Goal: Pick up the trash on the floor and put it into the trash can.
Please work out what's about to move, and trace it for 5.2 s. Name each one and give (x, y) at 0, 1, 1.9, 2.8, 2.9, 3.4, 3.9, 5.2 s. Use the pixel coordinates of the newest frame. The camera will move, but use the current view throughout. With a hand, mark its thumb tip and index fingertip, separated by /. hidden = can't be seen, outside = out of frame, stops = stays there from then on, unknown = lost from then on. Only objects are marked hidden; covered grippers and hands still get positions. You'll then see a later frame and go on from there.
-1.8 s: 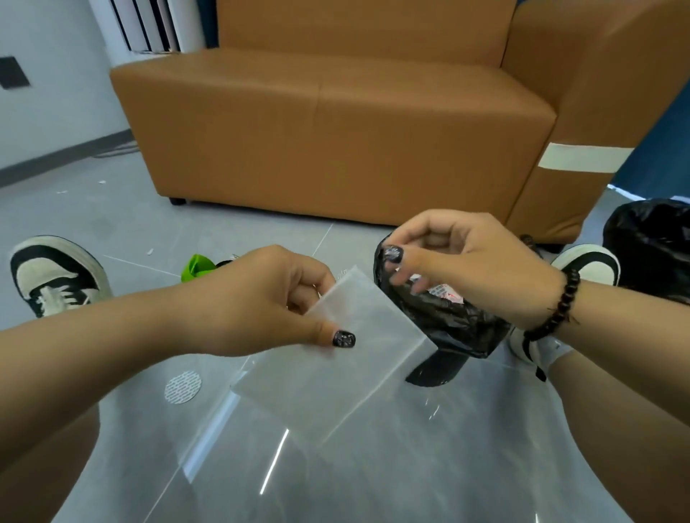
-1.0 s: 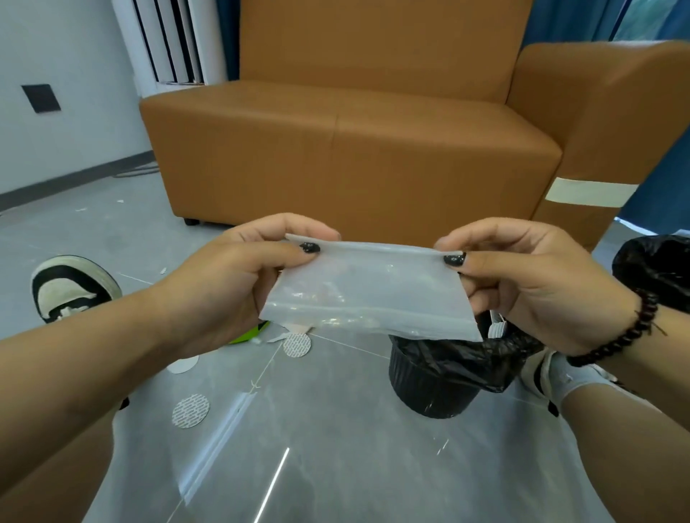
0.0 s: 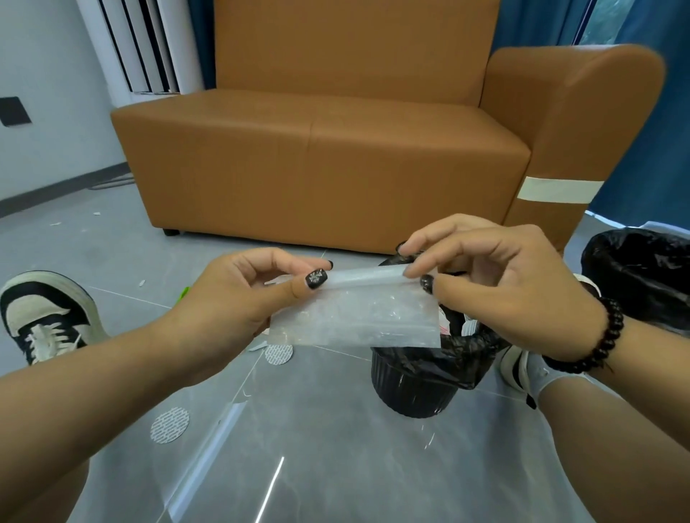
clear plastic bag: (361, 310) (393, 313) (470, 283) (457, 324) (461, 318) stops
round printed seal: (169, 425) (169, 425) (169, 425) (169, 425) (169, 425) (169, 425) (169, 425) (163, 465)
round printed seal: hidden hidden (161, 350) (161, 350) (161, 350) (161, 350) hidden (204, 378)
plain white round seals: hidden hidden hidden (150, 368) (150, 368) (150, 368) (150, 368) (198, 412)
left hand: (335, 281)/(320, 279) (389, 309)/(383, 294) (444, 347)/(449, 338) (424, 332)/(427, 336) (397, 324)/(402, 335) (228, 367)/(237, 383) (180, 367)/(164, 348) (208, 395)/(200, 373)
right hand: (429, 281)/(407, 276) (433, 300)/(426, 286) (482, 254)/(499, 237) (437, 265)/(439, 278) (427, 260)/(428, 271) (289, 316)/(301, 329) (255, 353)/(258, 358) (175, 461)/(172, 443)

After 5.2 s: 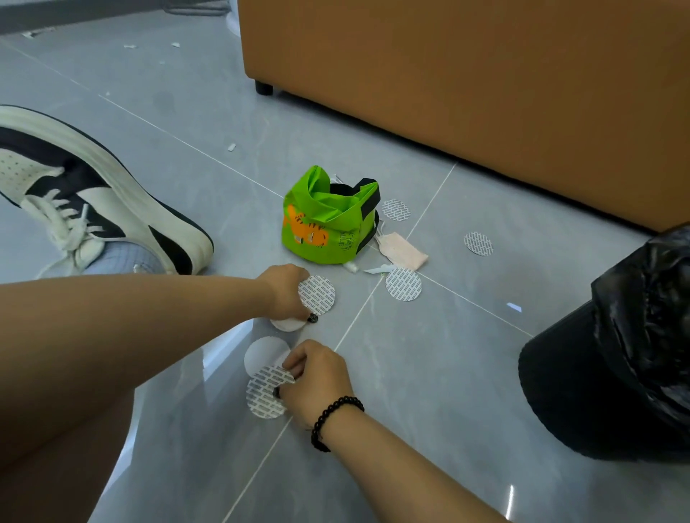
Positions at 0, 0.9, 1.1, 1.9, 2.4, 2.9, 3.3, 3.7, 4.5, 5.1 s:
round printed seal: (270, 393) (277, 399) (348, 444) outside outside hidden hidden hidden hidden hidden
round printed seal: (316, 294) (345, 256) (403, 262) outside outside outside outside outside outside outside
plain white round seals: (288, 321) (321, 295) (369, 306) outside outside outside outside outside stops
left hand: (317, 315)/(305, 283) (353, 271)/(341, 266) (413, 279)/(396, 279) outside outside outside outside outside outside (418, 302)/(403, 262)
right hand: (280, 387)/(282, 369) (296, 402)/(302, 397) (369, 447)/(372, 443) outside outside outside outside outside outside outside/(660, 287)

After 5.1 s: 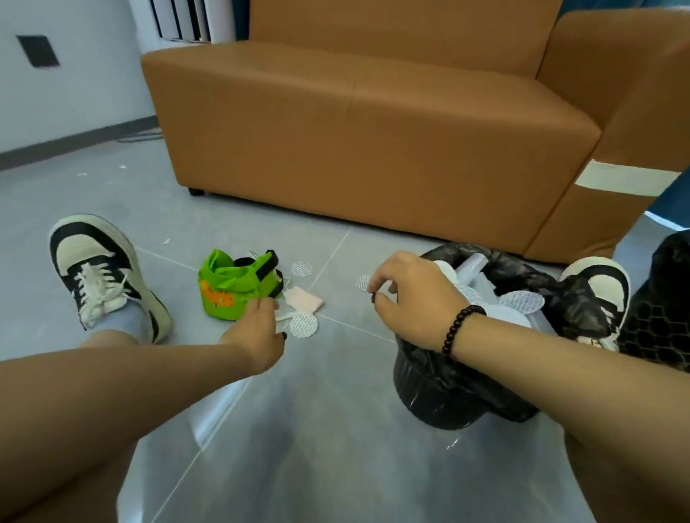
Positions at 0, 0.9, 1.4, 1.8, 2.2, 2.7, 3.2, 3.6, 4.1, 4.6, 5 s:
green tote bag with black handles: (238, 283) (265, 252) (321, 241) (429, 285) (473, 391) hidden hidden (476, 407) hidden hidden hidden
left hand: (284, 332)/(274, 306) (255, 278)/(263, 261) (252, 292)/(290, 259) (339, 331)/(365, 318) unknown
right hand: (376, 291)/(367, 292) (343, 339)/(339, 329) (410, 250)/(417, 183) (506, 270)/(467, 186) (537, 312)/(524, 225) unknown

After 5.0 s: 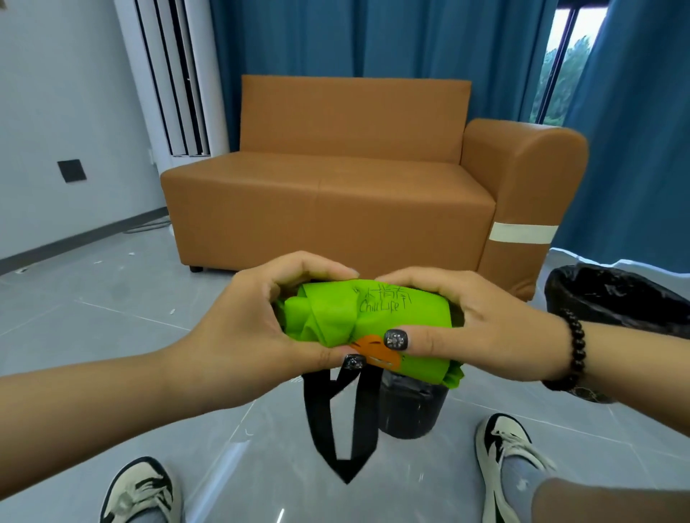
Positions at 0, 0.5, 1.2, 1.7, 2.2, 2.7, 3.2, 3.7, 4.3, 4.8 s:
green tote bag with black handles: (369, 327) (380, 287) (375, 277) (422, 279) (417, 324) (417, 335) (435, 313) stops
left hand: (355, 364)/(355, 286) (366, 296)/(368, 282) (357, 285)/(365, 258) (391, 298)/(382, 267) (386, 338)/(378, 309) (399, 349)/(370, 309) (428, 314)/(418, 275) (441, 379)/(453, 311) (445, 345)/(441, 278) (322, 322)/(310, 282)
right hand: (391, 337)/(365, 289) (391, 285)/(393, 256) (394, 258)/(390, 235) (422, 276)/(433, 267) (404, 328)/(408, 332) (410, 333)/(405, 336) (459, 319)/(469, 319) (496, 351)/(493, 355) (479, 286)/(474, 284) (345, 313)/(336, 311)

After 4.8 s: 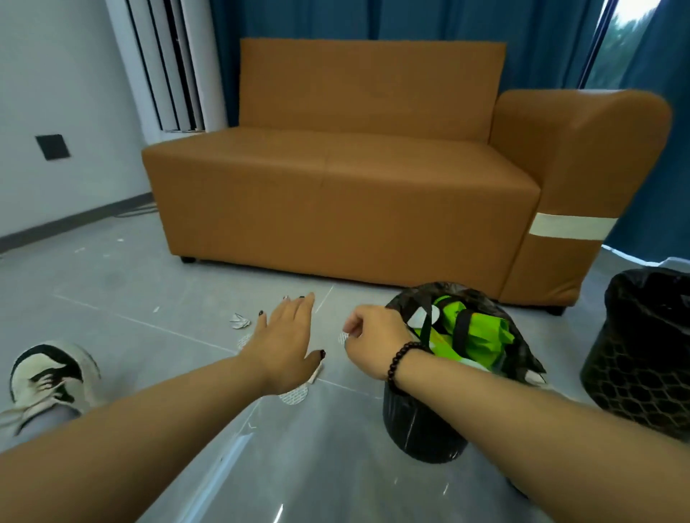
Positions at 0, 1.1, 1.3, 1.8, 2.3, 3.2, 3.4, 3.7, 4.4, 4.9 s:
round printed seal: (344, 339) (340, 338) (341, 342) (269, 329) (283, 360) (423, 271) (483, 295) (443, 317) hidden hidden
round printed seal: (255, 343) (255, 343) (255, 343) (249, 352) (237, 358) (357, 277) (398, 317) (396, 355) (406, 311) (449, 333)
orange and red wrapper: (268, 329) (268, 329) (268, 329) (268, 329) (277, 356) (418, 251) (471, 285) (441, 287) (427, 300) (417, 310)
crumpled white paper: (240, 320) hidden hidden hidden (230, 367) (329, 275) (367, 299) (364, 341) (350, 340) (331, 346)
clear plastic scrap: (239, 372) (239, 372) (239, 372) (239, 372) (263, 359) (338, 315) (349, 342) (368, 386) (345, 386) (338, 390)
left hand: (324, 345)/(309, 290) (247, 334)/(245, 316) (235, 337)/(237, 329) (254, 358)/(240, 345) (241, 364)/(226, 352) (346, 277)/(344, 284) (389, 310)/(385, 313) (386, 347)/(379, 354) (377, 350)/(374, 345) (359, 348)/(347, 358)
right hand: (355, 335)/(343, 331) (332, 346)/(349, 338) (327, 338)/(353, 334) (260, 331)/(277, 328) (278, 358)/(290, 351) (425, 263)/(428, 268) (480, 282)/(486, 283) (443, 300)/(458, 296) (419, 297)/(416, 289) (473, 326)/(466, 329)

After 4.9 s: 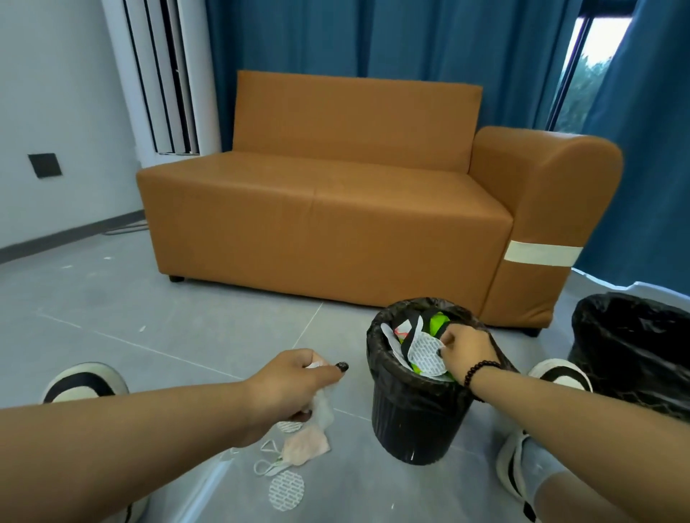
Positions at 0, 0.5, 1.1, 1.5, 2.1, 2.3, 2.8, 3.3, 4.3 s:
round printed seal: (289, 426) (289, 426) (289, 426) (289, 426) (289, 426) (289, 426) (289, 426) (289, 426) (295, 409)
crumpled white paper: (316, 366) (314, 371) (311, 378) (329, 379) (386, 359) (440, 356) (445, 364) (449, 371) (449, 371)
clear plastic scrap: (321, 408) (333, 374) hidden hidden hidden hidden hidden hidden hidden
folded pink face mask: (305, 445) (305, 445) (305, 445) (305, 445) (305, 445) (305, 445) (305, 445) (294, 437) (267, 506)
left hand: (342, 367)/(330, 377) (341, 324)/(334, 351) (313, 361)/(326, 364) (332, 395)/(327, 359) (367, 414)/(349, 367) (354, 423)/(341, 389) (299, 440)/(304, 413) (269, 452)/(274, 432) (307, 400)/(300, 395)
right hand: (449, 347)/(444, 350) (340, 385)/(356, 353) (453, 358)/(444, 357) (435, 333)/(428, 342) (396, 346)/(382, 342) (439, 336)/(428, 334) (420, 339)/(408, 342) (305, 440)/(301, 419) (279, 507)/(289, 474)

